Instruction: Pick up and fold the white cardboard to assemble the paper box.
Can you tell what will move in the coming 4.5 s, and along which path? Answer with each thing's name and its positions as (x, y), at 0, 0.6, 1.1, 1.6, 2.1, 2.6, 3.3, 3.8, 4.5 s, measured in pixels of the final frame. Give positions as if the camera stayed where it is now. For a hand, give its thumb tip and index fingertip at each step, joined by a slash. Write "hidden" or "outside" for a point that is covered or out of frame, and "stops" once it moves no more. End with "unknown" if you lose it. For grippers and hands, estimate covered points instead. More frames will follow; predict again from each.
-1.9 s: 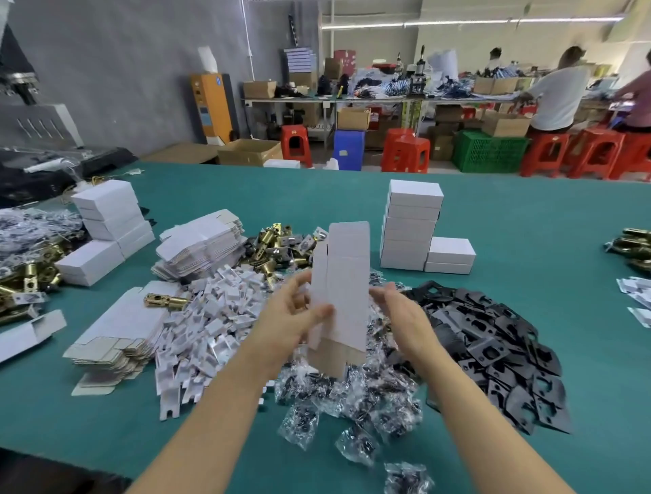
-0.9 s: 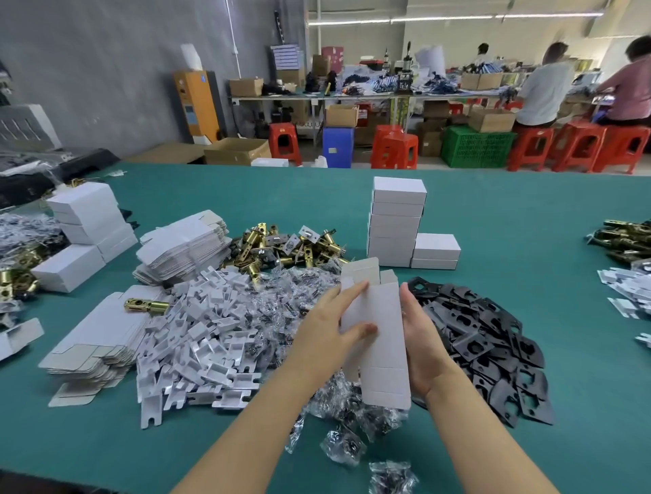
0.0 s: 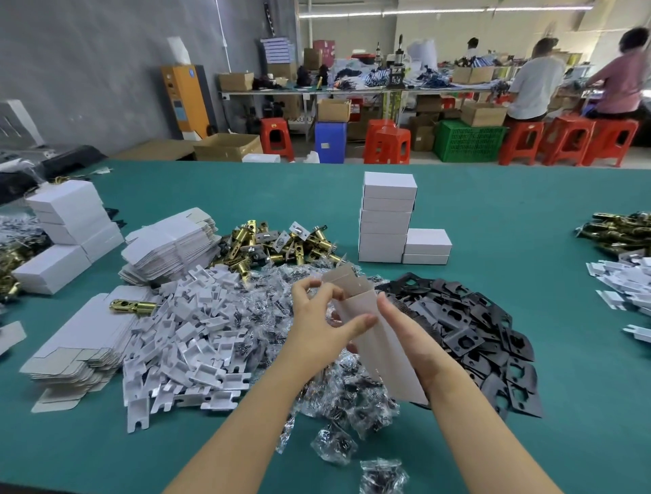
white cardboard box: (374, 334) (363, 335) (360, 331) (360, 323) (355, 333) (355, 337) (355, 345) (348, 346) (363, 353)
left hand: (379, 318)/(353, 302) (368, 302)/(336, 306) (344, 296)/(338, 277) (351, 304)/(351, 290) (355, 311)/(345, 291) (339, 300)/(324, 270) (336, 308)/(342, 296) (319, 287)/(333, 292) (343, 293)/(353, 284)
right hand: (372, 292)/(344, 305) (361, 301)/(334, 311) (367, 301)/(351, 303) (371, 302)/(361, 295) (369, 309)/(374, 272) (368, 314)/(362, 289) (367, 319)/(363, 294) (361, 323)/(357, 301) (366, 316)/(361, 292)

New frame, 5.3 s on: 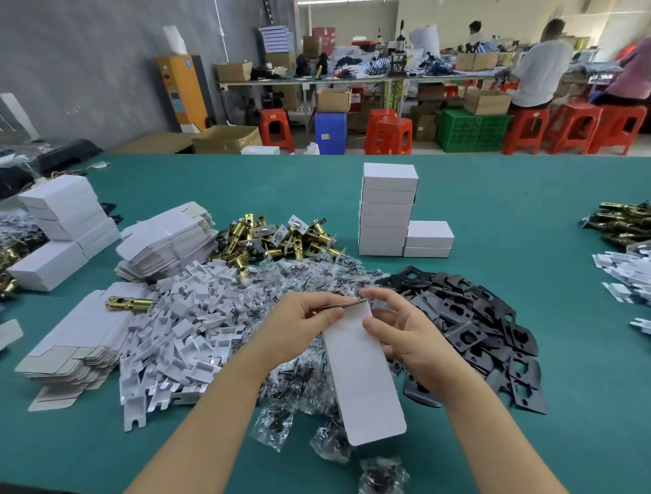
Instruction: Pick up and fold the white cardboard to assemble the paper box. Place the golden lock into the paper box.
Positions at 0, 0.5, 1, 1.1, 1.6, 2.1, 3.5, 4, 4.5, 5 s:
white cardboard box: (360, 356) (361, 357) (368, 358) (371, 353) (370, 353) (374, 359) (388, 337) (358, 304) (367, 289) (365, 287)
left hand: (344, 307)/(358, 295) (349, 304)/(357, 299) (356, 305)/(365, 294) (352, 298)/(359, 289) (348, 295)/(361, 287) (347, 303)/(362, 298) (348, 337)/(367, 302) (352, 319)/(354, 302) (299, 259)/(301, 251) (283, 231)/(281, 218)
right hand: (363, 320)/(359, 294) (364, 319)/(360, 298) (368, 305)/(366, 294) (362, 306)/(366, 289) (351, 330)/(347, 319) (352, 343)/(347, 331) (391, 303)/(367, 326) (364, 333)/(361, 298) (364, 317)/(372, 294) (362, 316)/(372, 301)

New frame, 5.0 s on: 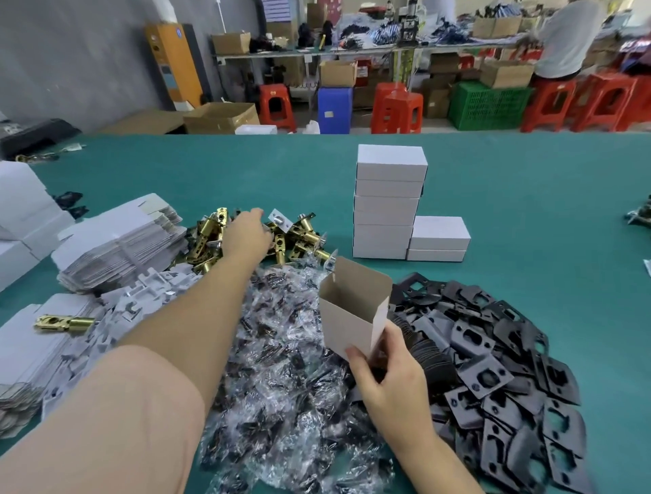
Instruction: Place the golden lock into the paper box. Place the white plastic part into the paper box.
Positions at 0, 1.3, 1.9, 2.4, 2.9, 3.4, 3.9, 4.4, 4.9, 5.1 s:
white cardboard box: (353, 314) (351, 315) (336, 331) (336, 332) (338, 333) (331, 338) (341, 333) (346, 331) (343, 335) (339, 335)
golden lock latch: hidden (272, 273) (325, 265) (327, 279) (325, 302) hidden hidden hidden hidden hidden
white plastic part: hidden hidden hidden hidden hidden hidden hidden hidden (171, 317) (178, 287)
left hand: (262, 230)/(259, 213) (276, 273)/(277, 264) (321, 265)/(330, 244) (325, 275)/(327, 256) (341, 299)/(332, 296) (281, 274)/(282, 284) (181, 326)/(182, 326) (171, 339)/(179, 318) (157, 324)/(174, 302) (170, 291)/(177, 277)
right hand: (348, 354)/(361, 334) (352, 347)/(362, 316) (339, 357)/(344, 323) (340, 358)/(343, 320) (342, 355)/(343, 321) (336, 364)/(341, 328) (340, 365)/(348, 325) (337, 367)/(342, 327) (336, 369)/(339, 332) (336, 371)/(337, 334)

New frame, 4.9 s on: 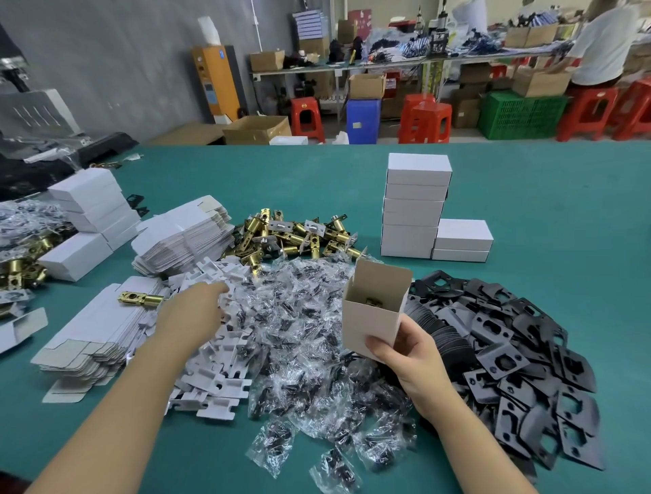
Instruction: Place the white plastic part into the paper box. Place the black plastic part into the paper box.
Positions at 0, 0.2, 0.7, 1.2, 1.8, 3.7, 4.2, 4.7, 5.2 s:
white cardboard box: (373, 313) (370, 314) (361, 323) (362, 322) (362, 324) hidden hidden (349, 286) (365, 321)
white plastic part: (225, 297) (235, 270) (341, 278) (348, 279) (341, 286) hidden hidden hidden hidden
black plastic plate: hidden hidden hidden hidden hidden hidden hidden (465, 250) (353, 268)
left hand: (214, 302)/(227, 285) (229, 272)/(234, 262) (341, 275)/(343, 268) (337, 269)/(351, 273) (338, 280)/(346, 278) unknown

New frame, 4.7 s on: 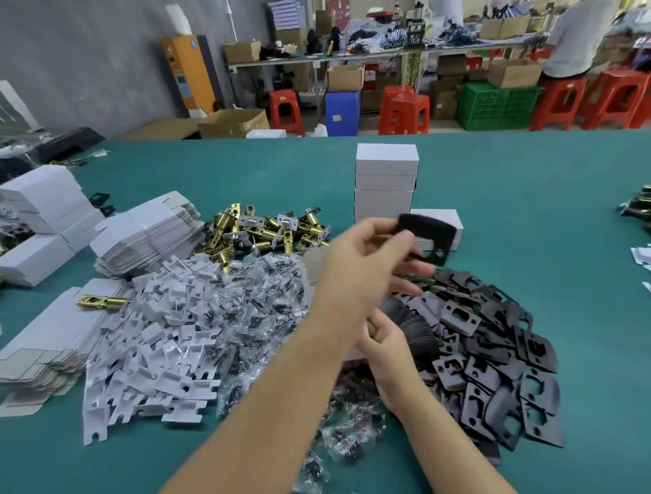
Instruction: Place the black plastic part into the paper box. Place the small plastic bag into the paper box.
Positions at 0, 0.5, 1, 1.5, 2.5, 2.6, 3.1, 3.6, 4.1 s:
white cardboard box: (317, 280) (333, 314) (334, 315) (335, 315) (334, 314) (332, 314) (353, 305) stops
black plastic plate: (424, 238) (316, 262) (330, 275) (335, 282) hidden hidden hidden hidden hidden
left hand: (403, 240)/(408, 234) (306, 248)/(309, 253) (319, 264)/(328, 270) (332, 274)/(343, 282) (312, 310)/(325, 283) (312, 314)/(323, 286) (298, 318)/(301, 308) (309, 307)/(308, 280) (313, 290)/(312, 289)
right hand: (340, 329)/(342, 317) (339, 324)/(341, 309) (339, 326)/(340, 310) (339, 325)/(340, 307) (338, 325)/(336, 306) (337, 326)/(336, 306) (356, 312)/(359, 296) stops

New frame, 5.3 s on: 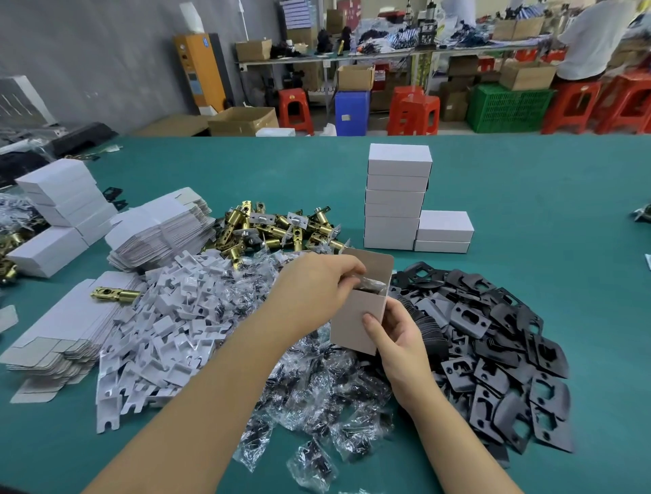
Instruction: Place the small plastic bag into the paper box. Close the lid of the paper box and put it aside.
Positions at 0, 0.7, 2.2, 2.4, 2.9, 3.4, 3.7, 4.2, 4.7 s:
white cardboard box: (361, 311) (367, 313) (358, 316) (358, 317) (357, 320) stops
left hand: (357, 272)/(365, 265) (375, 276)/(374, 277) (332, 276)/(343, 266) (342, 284)/(348, 271) (346, 285)/(360, 269) (357, 295)/(352, 302) (355, 301)/(362, 284) (353, 308)/(362, 280) (357, 299)/(367, 279)
right hand: (364, 315)/(365, 298) (362, 315)/(363, 298) (374, 324)/(373, 295) (375, 326)/(373, 296) (373, 312)/(375, 290) (373, 315)/(377, 288) (369, 323)/(372, 294) (376, 313)/(374, 293) (372, 319)/(381, 283)

